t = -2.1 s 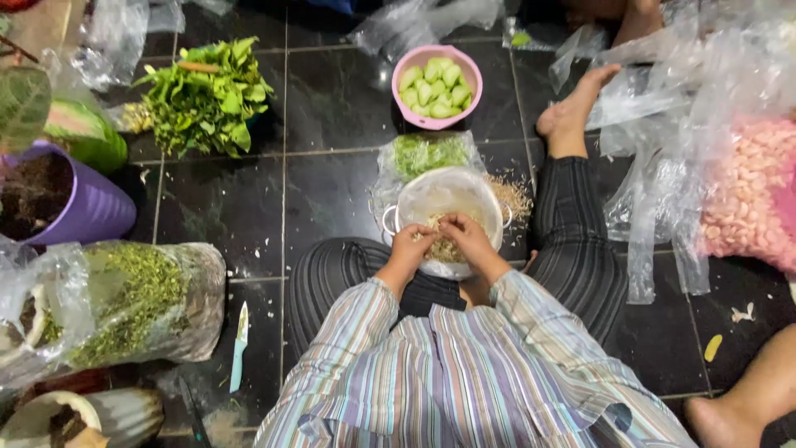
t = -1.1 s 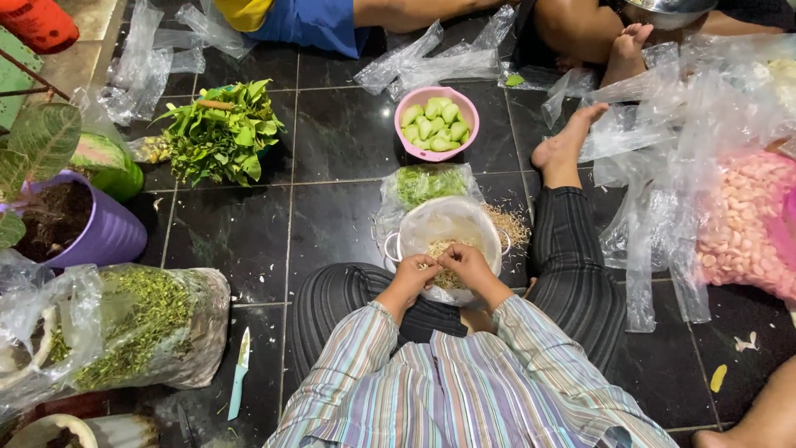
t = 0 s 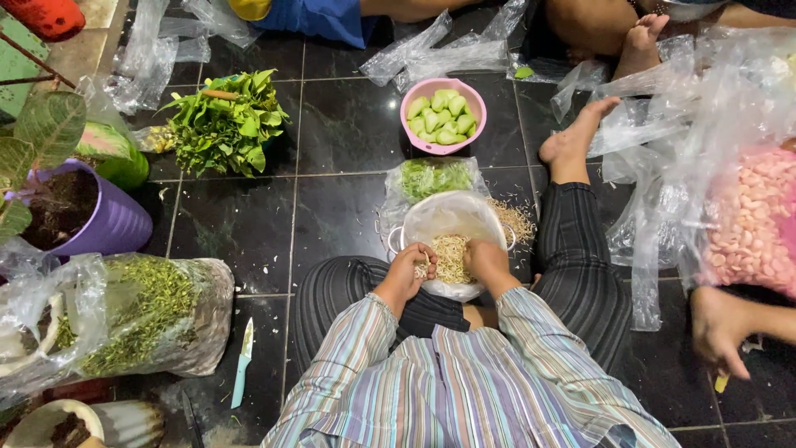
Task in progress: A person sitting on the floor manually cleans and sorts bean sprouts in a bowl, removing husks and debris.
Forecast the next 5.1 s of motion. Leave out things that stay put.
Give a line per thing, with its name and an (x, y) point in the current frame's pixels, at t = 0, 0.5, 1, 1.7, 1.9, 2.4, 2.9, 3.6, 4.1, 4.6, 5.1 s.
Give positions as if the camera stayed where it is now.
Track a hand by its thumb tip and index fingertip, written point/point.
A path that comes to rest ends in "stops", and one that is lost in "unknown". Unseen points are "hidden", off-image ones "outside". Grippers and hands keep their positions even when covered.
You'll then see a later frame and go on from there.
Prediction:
left hand: (426, 254)/(430, 252) (421, 253)/(430, 252) (436, 260)/(436, 260) (441, 265)/(441, 255) (443, 265)/(440, 257) (441, 266)/(438, 265) (438, 264)/(433, 266) (427, 254)/(430, 258) (434, 258)/(439, 250) (438, 259)/(435, 259) (432, 252)/(433, 251)
right hand: (465, 253)/(467, 248) (461, 251)/(464, 250) (456, 248)/(457, 250) (457, 250)/(456, 252) (453, 250)/(451, 252) (442, 262)/(444, 259) (446, 255)/(446, 254) (449, 257)/(449, 257) (447, 244)/(449, 246) (437, 252)/(439, 251) (463, 237)/(463, 230)

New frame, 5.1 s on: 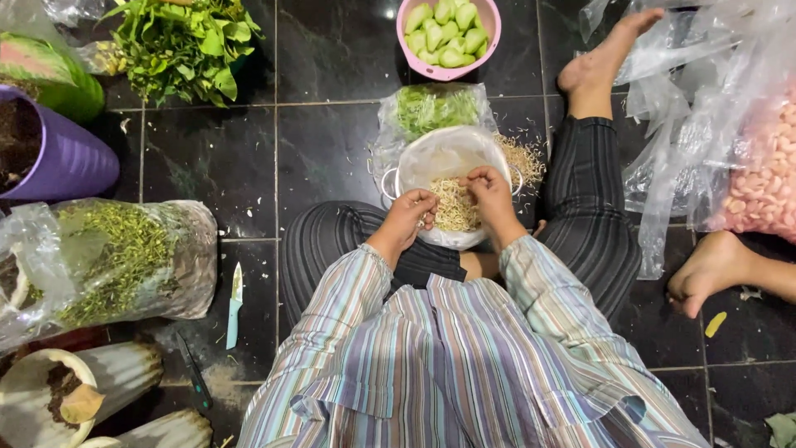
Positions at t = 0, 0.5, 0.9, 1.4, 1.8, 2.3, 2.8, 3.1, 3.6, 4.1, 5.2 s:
left hand: (434, 199)/(436, 197) (427, 196)/(432, 198) (435, 200)/(434, 201) (434, 190)/(431, 193) (439, 191)/(437, 192) (438, 197)/(435, 199) (440, 202)/(436, 204) (438, 202)/(434, 205) (422, 210)/(425, 204) (424, 203)/(428, 206) (439, 211)/(438, 208)
right hand: (470, 183)/(470, 175) (443, 195)/(447, 193) (451, 189)/(452, 188) (436, 191)/(438, 189) (439, 185)/(442, 184) (437, 197)/(442, 197) (443, 205)/(446, 203) (442, 200)/(445, 202) (480, 196)/(474, 191) (464, 199)/(467, 196) (443, 208)/(443, 206)

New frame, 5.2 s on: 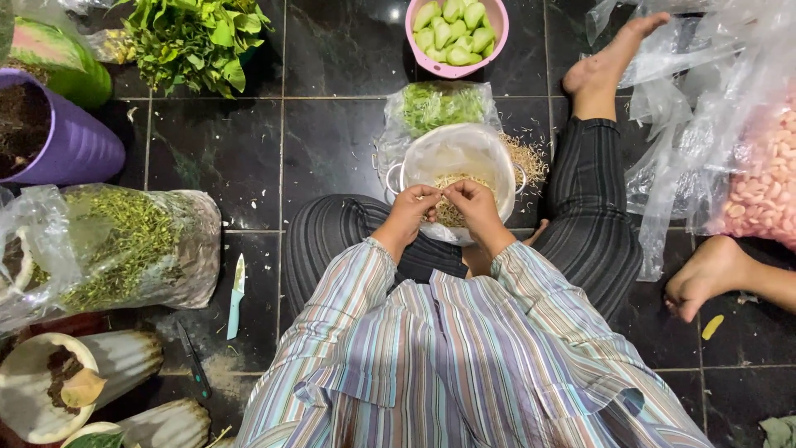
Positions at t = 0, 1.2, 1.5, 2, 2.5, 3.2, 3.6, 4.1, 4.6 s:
handful of bean sprouts: (424, 209) (420, 212) (419, 209) (418, 198) (418, 198) (390, 184) (415, 211) (415, 210) (386, 193)
left hand: (441, 195)/(440, 192) (435, 191)/(432, 189) (432, 191)/(428, 190) (437, 192)/(436, 188) (436, 196)/(435, 192) (402, 167)/(404, 166) (436, 189)/(439, 186) (436, 189)/(434, 189) (376, 160)/(386, 169)
right hand: (445, 192)/(445, 190) (442, 194)/(444, 194) (442, 196)/(444, 196) (447, 193)/(448, 192) (447, 191)/(448, 192) (454, 180)/(456, 182) (451, 182)/(452, 185) (449, 181)/(451, 184) (458, 177)/(459, 180)

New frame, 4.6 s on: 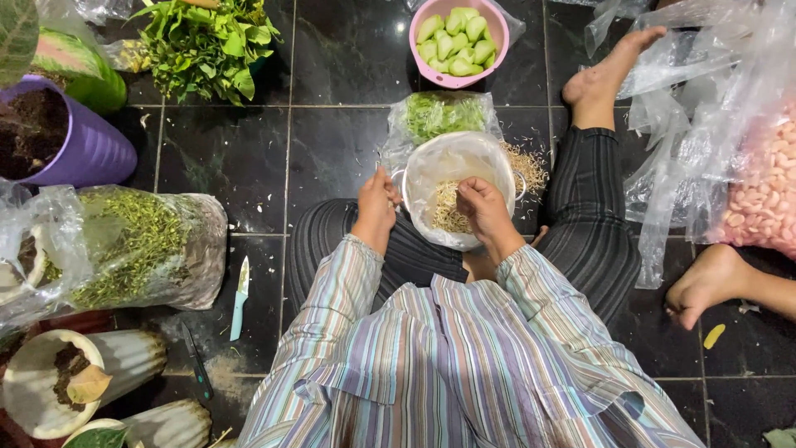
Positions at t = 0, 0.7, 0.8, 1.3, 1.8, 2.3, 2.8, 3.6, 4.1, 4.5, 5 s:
handful of bean sprouts: (389, 200) (418, 218) (419, 218) (420, 217) (419, 216) (424, 217) (429, 212) (428, 214) (426, 223) (427, 219) (427, 209)
left hand: (380, 168)/(389, 177) (435, 194)/(436, 197) (436, 195)/(435, 198) (433, 196)/(431, 198) (422, 196)/(426, 198) (438, 201)/(441, 197) (449, 212)/(446, 211) (444, 210)/(443, 209) (438, 202)/(440, 205) (440, 203)/(442, 201) (447, 208)/(446, 200)
right hand: (460, 185)/(461, 189) (444, 202)/(446, 201) (441, 203)/(444, 202) (459, 190)/(458, 190) (475, 196)/(469, 188) (457, 195)/(457, 194) (448, 199)/(449, 198) (490, 182)/(490, 181) (455, 195)/(463, 187) (462, 192)/(462, 191) (457, 192)/(460, 194)

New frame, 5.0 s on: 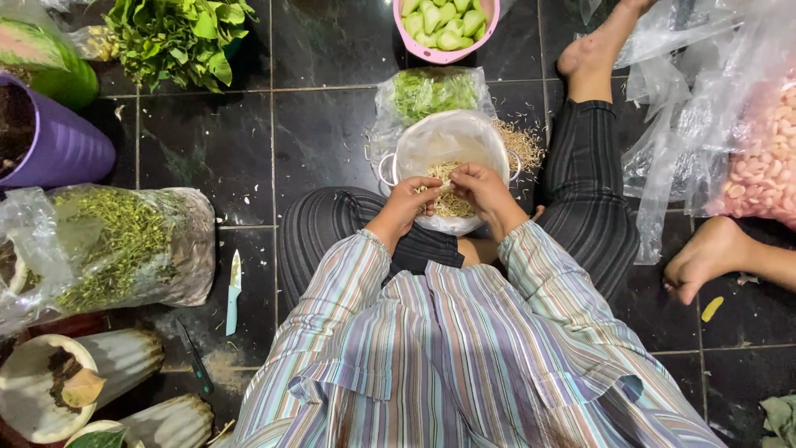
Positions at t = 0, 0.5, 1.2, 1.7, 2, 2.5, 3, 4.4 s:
handful of bean sprouts: (420, 192) (422, 203) (420, 191) (423, 195) (422, 195) (419, 210) (413, 202) (400, 187)
left hand: (440, 190)/(439, 182) (441, 189)/(440, 188) (439, 192)/(435, 187) (437, 198)/(434, 193) (436, 197)/(432, 194) (435, 193)/(433, 192) (424, 182)/(422, 181) (393, 160)/(404, 170)
right hand: (451, 173)/(453, 176) (440, 181)/(443, 178) (439, 190)/(439, 188) (440, 194)/(443, 192) (447, 184)/(449, 185) (439, 193)/(440, 186) (448, 193)/(446, 188) (480, 143)/(487, 129)

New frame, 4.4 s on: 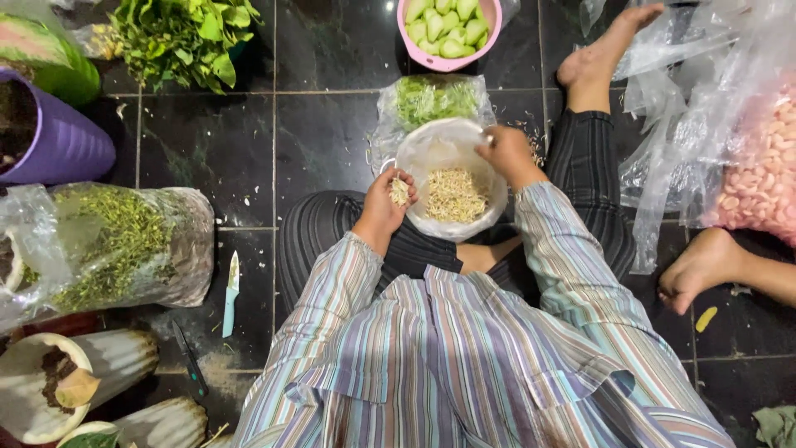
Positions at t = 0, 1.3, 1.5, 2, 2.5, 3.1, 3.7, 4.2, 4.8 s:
clear plastic bag of bean sprouts: (451, 180) (461, 176) (456, 177) (455, 169) (450, 170) (455, 162) (460, 174) stops
left hand: (392, 165)/(403, 175) (435, 156)/(407, 129) (419, 164)/(408, 146) (414, 157)/(416, 157) (414, 163)/(407, 165) (420, 162)/(416, 133) (438, 206)/(443, 160) (446, 230)/(447, 165) (449, 226)/(456, 181)
right hand: (478, 150)/(485, 136) (514, 150)/(532, 127) (496, 165)/(502, 154) (495, 157)/(493, 152) (498, 159)/(500, 162) (507, 174)/(513, 177) (472, 206)/(482, 170) (483, 194)/(485, 174) (475, 192)/(480, 191)

